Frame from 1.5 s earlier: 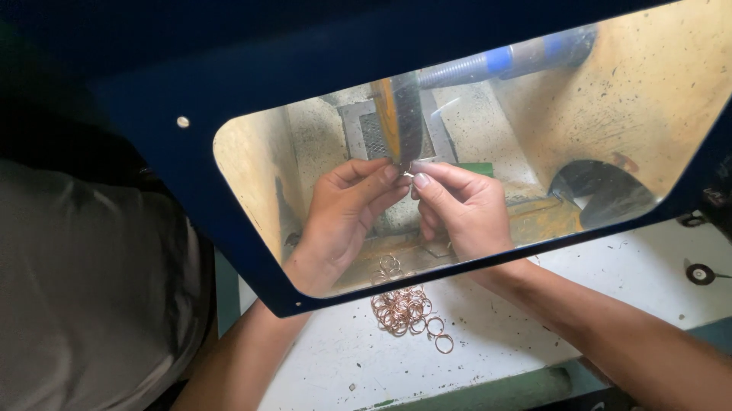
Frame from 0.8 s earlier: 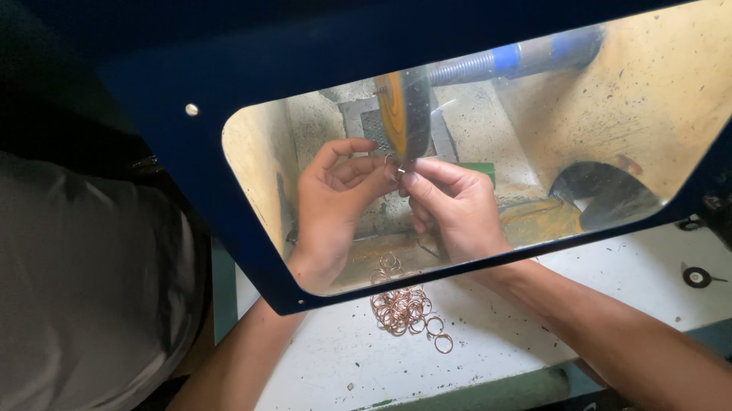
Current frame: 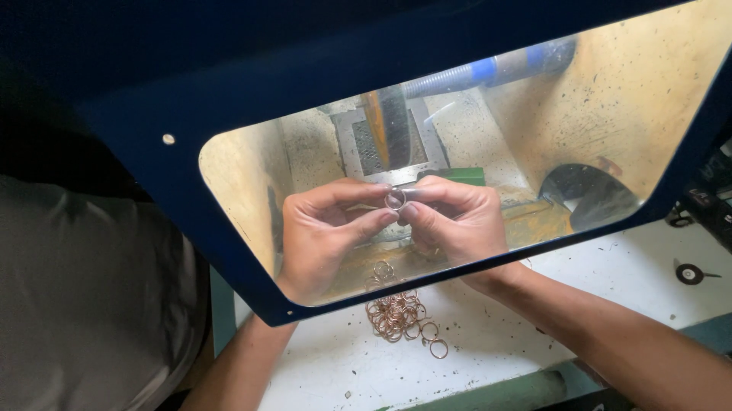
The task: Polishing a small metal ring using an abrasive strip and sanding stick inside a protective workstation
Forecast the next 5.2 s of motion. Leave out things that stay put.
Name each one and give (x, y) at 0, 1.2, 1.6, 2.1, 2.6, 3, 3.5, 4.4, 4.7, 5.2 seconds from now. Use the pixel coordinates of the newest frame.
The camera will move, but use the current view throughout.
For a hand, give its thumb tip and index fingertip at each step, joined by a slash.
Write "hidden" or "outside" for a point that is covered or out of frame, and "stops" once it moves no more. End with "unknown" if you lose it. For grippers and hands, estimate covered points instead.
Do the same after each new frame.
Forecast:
small rose-gold metal ring: (396, 200) (386, 184) (395, 187) (381, 178) (388, 185) (385, 176) (387, 193) (388, 176) (388, 175) (383, 185)
left hand: (400, 218)/(386, 187) (387, 195)/(376, 172) (391, 195)/(381, 184) (377, 175)/(362, 163) (390, 198)/(375, 175) (388, 183)/(374, 166) (391, 205)/(379, 179) (387, 178)/(391, 166) (386, 178)/(390, 167) (382, 191)/(373, 175)
right hand: (404, 205)/(396, 193) (393, 194)/(388, 181) (407, 192)/(397, 183) (395, 176)/(385, 175) (395, 194)/(391, 187) (396, 175)/(389, 177) (392, 204)/(392, 192) (391, 181)/(392, 178) (391, 174)/(389, 175) (393, 185)/(385, 192)

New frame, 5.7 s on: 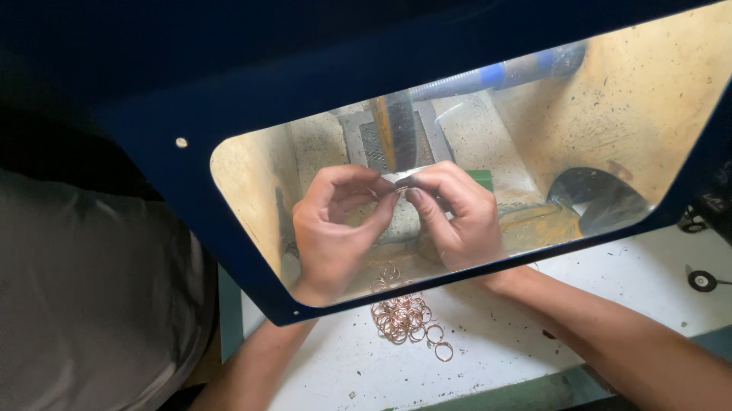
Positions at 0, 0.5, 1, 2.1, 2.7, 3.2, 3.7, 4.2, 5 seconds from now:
small rose-gold metal ring: (401, 190) (390, 174) (389, 179) (396, 178) (395, 179) (407, 189) (396, 176) (388, 174) (400, 179)
left hand: (396, 197)/(376, 176) (390, 177)/(364, 158) (390, 185)/(366, 157) (395, 176)/(367, 163) (392, 188)/(358, 167) (406, 199)/(380, 164) (392, 179)/(358, 146) (389, 181)/(348, 145) (397, 178)/(366, 153)

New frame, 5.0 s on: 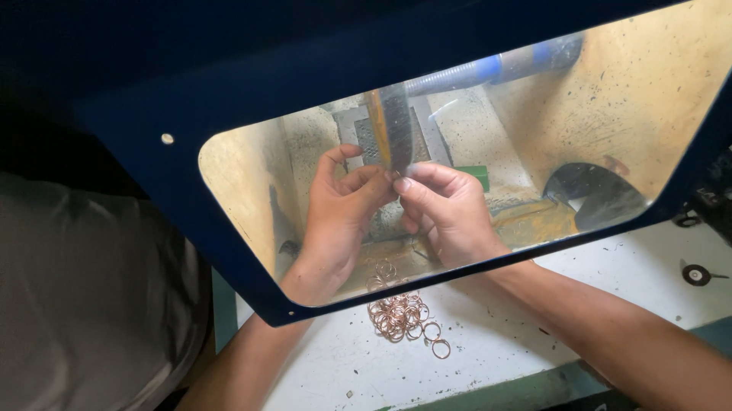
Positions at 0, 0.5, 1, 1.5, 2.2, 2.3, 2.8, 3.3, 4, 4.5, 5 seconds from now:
small rose-gold metal ring: (395, 176) (390, 176) (393, 190) (392, 179) (389, 175) (390, 185) (394, 188) (393, 176) (383, 175) (386, 191) (391, 174)
left hand: (392, 174)/(361, 149) (389, 174)/(356, 149) (391, 190)/(359, 145) (391, 177)/(360, 150) (385, 180)/(357, 151) (387, 189)/(350, 146) (389, 188)/(356, 147) (384, 178)/(364, 156) (380, 179)/(356, 156) (383, 185)/(355, 160) (384, 172)/(366, 162)
right hand: (395, 183)/(394, 177) (393, 181)/(392, 174) (397, 203)/(400, 197) (395, 189)/(397, 184) (391, 185)/(389, 180) (393, 196)/(391, 192) (393, 205)/(396, 197) (393, 182)/(392, 181) (387, 182)/(386, 182) (389, 198)/(391, 194) (391, 182)/(391, 179)

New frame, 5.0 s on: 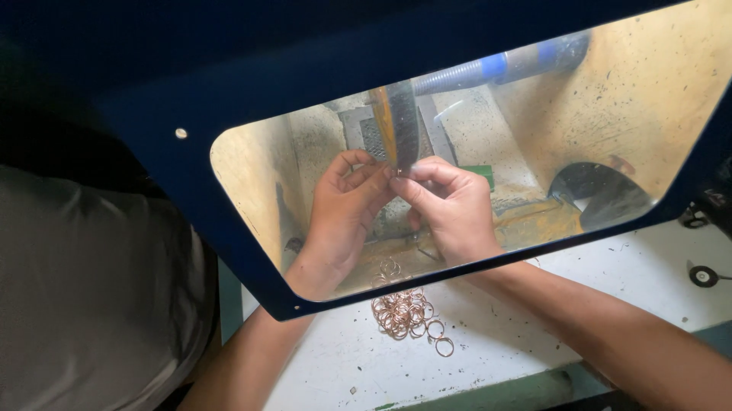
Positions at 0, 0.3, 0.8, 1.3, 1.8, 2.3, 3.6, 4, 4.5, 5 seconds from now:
small rose-gold metal ring: (396, 172) (390, 172) (399, 187) (395, 172) (387, 168) (401, 181) (400, 185) (398, 181) (394, 179) (400, 173)
left hand: (389, 170)/(371, 160) (389, 169)/(373, 159) (396, 188)/(378, 177) (389, 173)/(359, 156) (384, 173)/(353, 156) (392, 181)/(359, 164) (401, 198)/(382, 187) (394, 189)/(386, 179) (395, 191)/(385, 175) (398, 177)/(388, 164)
right hand: (396, 180)/(396, 177) (394, 177)/(394, 180) (405, 186)/(404, 180) (403, 176)/(401, 175) (396, 174)/(397, 173) (401, 189)/(404, 181) (394, 193)/(400, 186) (398, 195)/(398, 187) (400, 190)/(399, 182) (399, 173)/(394, 177)

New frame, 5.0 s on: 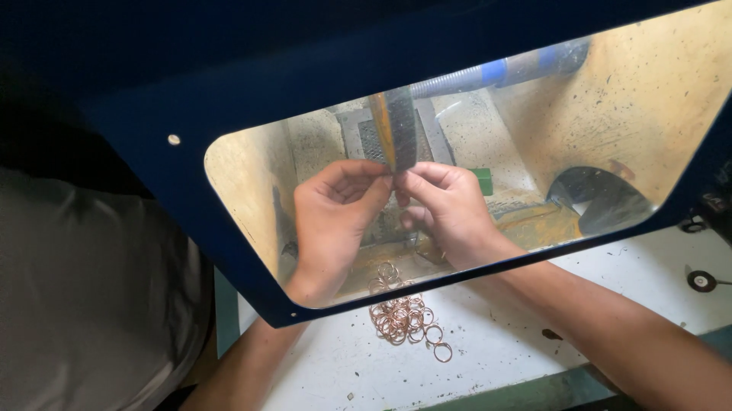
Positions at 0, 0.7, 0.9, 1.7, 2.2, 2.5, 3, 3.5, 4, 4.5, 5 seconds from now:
small rose-gold metal ring: (395, 176) (389, 176) (388, 176) (397, 202) (483, 251) (526, 275) stops
small rose-gold metal ring: (443, 353) (443, 353) (443, 353) (443, 353) (443, 353) (443, 353) (424, 293) (406, 236) (390, 182) stops
left hand: (393, 179)/(383, 166) (388, 171)/(370, 155) (392, 186)/(372, 168) (395, 213)/(386, 196) (383, 204)/(384, 192) (383, 200)/(383, 188) (384, 196)/(381, 190) (386, 195)/(385, 191) (391, 197)/(382, 176) (382, 195)/(375, 181) (378, 186)/(375, 177)
right hand: (394, 176)/(389, 179) (396, 173)/(392, 181) (395, 181)/(387, 184) (398, 201)/(394, 202) (472, 229)/(464, 226) (549, 268)/(542, 273) (443, 377)/(435, 376) (448, 373)/(431, 363) (388, 174)/(398, 155) (380, 184)/(387, 174) (379, 194)/(385, 183)

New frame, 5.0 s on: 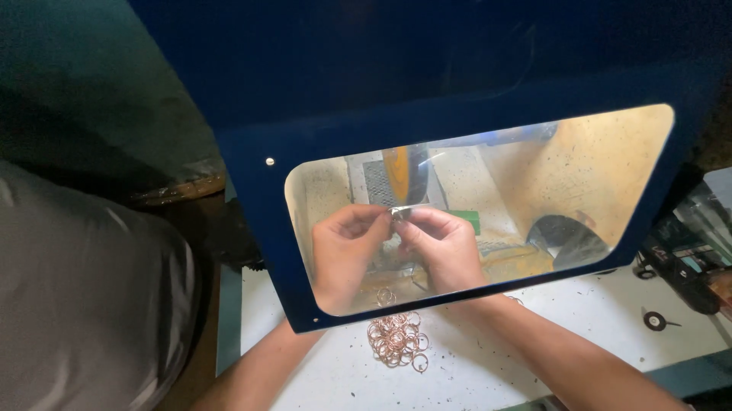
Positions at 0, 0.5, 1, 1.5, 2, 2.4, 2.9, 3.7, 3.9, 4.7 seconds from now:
right hand: (390, 225)/(394, 216) (392, 217)/(398, 218) (388, 208)/(392, 217) (392, 234)/(396, 231) (405, 216)/(397, 216) (398, 213)/(393, 214) (403, 227)/(396, 226) (391, 206)/(393, 215) (400, 220)/(399, 227) (405, 216)/(400, 216)

